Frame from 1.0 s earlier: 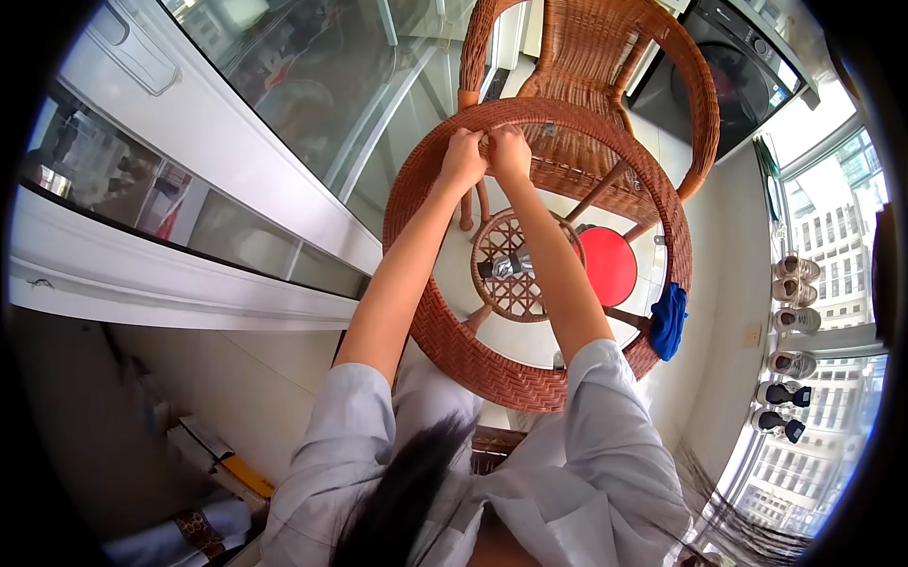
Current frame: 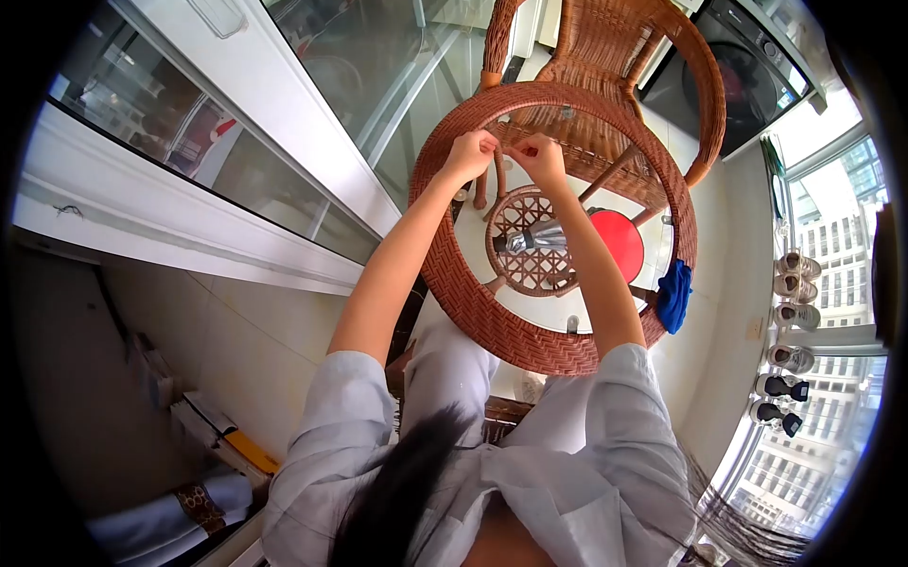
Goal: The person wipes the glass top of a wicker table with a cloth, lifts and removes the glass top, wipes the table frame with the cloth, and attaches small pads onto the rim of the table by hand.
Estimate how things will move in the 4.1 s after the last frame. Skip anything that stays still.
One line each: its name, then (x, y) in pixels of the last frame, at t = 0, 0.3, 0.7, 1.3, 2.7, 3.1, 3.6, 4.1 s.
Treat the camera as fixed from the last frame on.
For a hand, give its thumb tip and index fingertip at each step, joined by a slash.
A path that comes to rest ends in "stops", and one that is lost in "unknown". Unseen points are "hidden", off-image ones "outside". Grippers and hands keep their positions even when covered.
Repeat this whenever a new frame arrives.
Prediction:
small clear round pad: hidden hidden hidden hidden (461, 165) (438, 175) stops
left hand: (490, 149)/(494, 141) (488, 152)/(490, 148) (477, 164)/(481, 160) (489, 168)/(491, 164) (462, 162)/(455, 162) (435, 169)/(434, 169) stops
right hand: (510, 152)/(514, 147) (509, 166)/(510, 161) (514, 170)/(511, 162) (518, 154)/(520, 152) (470, 151)/(466, 166) (441, 169)/(442, 171) (441, 171)/(444, 166) (464, 194)/(464, 185)

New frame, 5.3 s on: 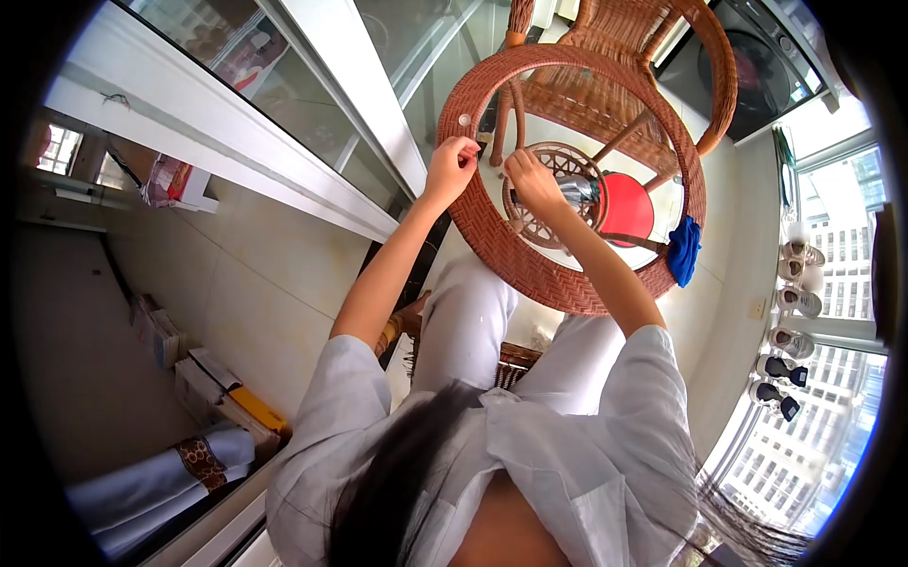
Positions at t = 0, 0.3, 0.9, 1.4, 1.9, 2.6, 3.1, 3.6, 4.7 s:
blue cloth: (684, 251) (684, 251) (684, 251) (684, 251) (684, 251) (692, 259) (692, 259) (702, 302) (702, 302)
small clear round pad: hidden hidden (533, 209) (536, 211) (458, 203) stops
left hand: (474, 157)/(477, 148) (510, 203)/(514, 195) (530, 215)/(528, 206) (529, 216)/(529, 209) (456, 203)/(453, 199) (551, 244)/(557, 233) (578, 264)/(587, 246) (577, 269)/(586, 264) (615, 268)/(629, 237)
right hand: (514, 175)/(512, 167) (534, 220)/(535, 207) (536, 214)/(539, 206) (535, 220)/(539, 213) (461, 209)/(467, 203) (658, 251)/(673, 234) (669, 265)/(676, 246) (600, 275)/(597, 263) (709, 270)/(705, 257)

